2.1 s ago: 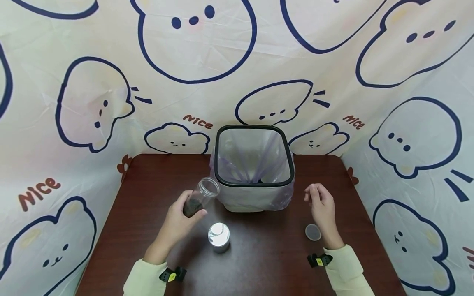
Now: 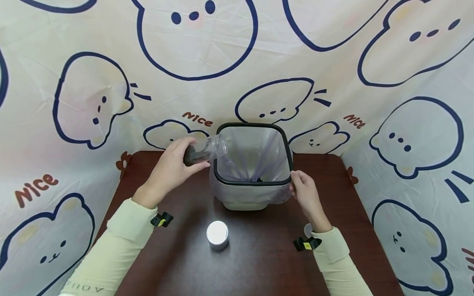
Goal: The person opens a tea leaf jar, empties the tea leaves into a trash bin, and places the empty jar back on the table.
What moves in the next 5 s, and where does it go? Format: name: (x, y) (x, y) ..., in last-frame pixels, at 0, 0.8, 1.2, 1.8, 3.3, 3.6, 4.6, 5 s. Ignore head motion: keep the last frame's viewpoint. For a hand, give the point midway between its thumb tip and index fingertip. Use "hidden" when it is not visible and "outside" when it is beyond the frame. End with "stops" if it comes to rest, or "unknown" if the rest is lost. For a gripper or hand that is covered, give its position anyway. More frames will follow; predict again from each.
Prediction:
small clear tea jar: (205, 150) (214, 147) (219, 147) (224, 149) (225, 149) (226, 149) stops
left hand: (197, 154) (205, 149) (210, 147) (211, 145) (212, 139) (214, 136) stops

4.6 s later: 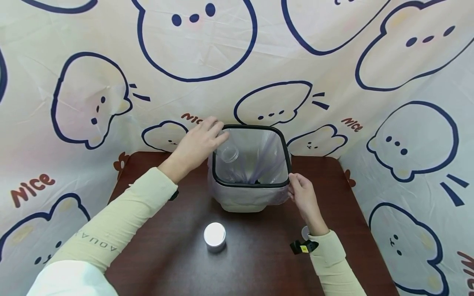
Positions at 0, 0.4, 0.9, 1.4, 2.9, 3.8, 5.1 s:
small clear tea jar: (226, 149) (227, 148) (228, 145) (225, 138) (213, 145) (200, 167) (180, 202)
left hand: (215, 136) (215, 135) (213, 135) (210, 138) (209, 146) (198, 167) (182, 203)

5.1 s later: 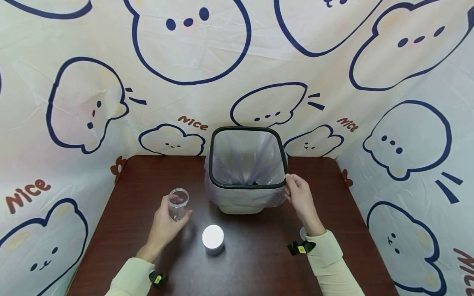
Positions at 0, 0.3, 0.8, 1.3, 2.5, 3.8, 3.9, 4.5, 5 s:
small clear tea jar: (178, 205) (177, 209) (175, 221) (176, 228) (176, 232) (175, 236) stops
left hand: (180, 206) (179, 211) (178, 221) (178, 228) (177, 230) stops
right hand: (283, 181) (283, 181) (283, 181) (283, 181) (283, 181) (284, 184) (284, 185) (250, 211) (231, 221)

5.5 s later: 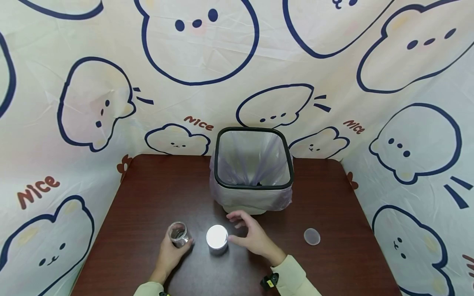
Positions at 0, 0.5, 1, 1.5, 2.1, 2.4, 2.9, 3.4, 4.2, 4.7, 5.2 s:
larger clear jar of dark tea leaves: (217, 241) (217, 241) (217, 241) (218, 240) (220, 240) (222, 239) (225, 235) (228, 230) (229, 224) (225, 227) (226, 228)
translucent round lid of the larger jar: (217, 236) (217, 236) (217, 236) (217, 237) (219, 236) (222, 235) (228, 228) (232, 224) (237, 217) (234, 219) (233, 221)
left hand: (181, 233) (182, 233) (181, 234) (181, 233) (179, 232) (177, 234) (172, 232) (170, 224) (208, 226) (219, 226) (224, 225)
right hand: (223, 227) (214, 230) (207, 237) (207, 238) (209, 238) (212, 236) (218, 228) (222, 225) (228, 216) (223, 219) (223, 221)

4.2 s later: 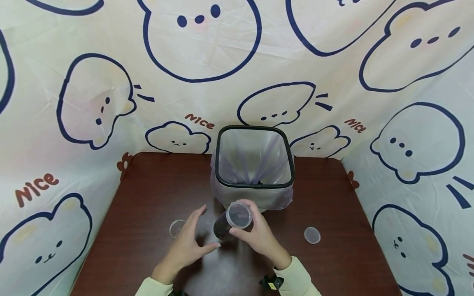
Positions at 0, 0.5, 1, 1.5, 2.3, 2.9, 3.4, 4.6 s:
left hand: (209, 225) (220, 224) (225, 224) (226, 227) (226, 223) (227, 226) stops

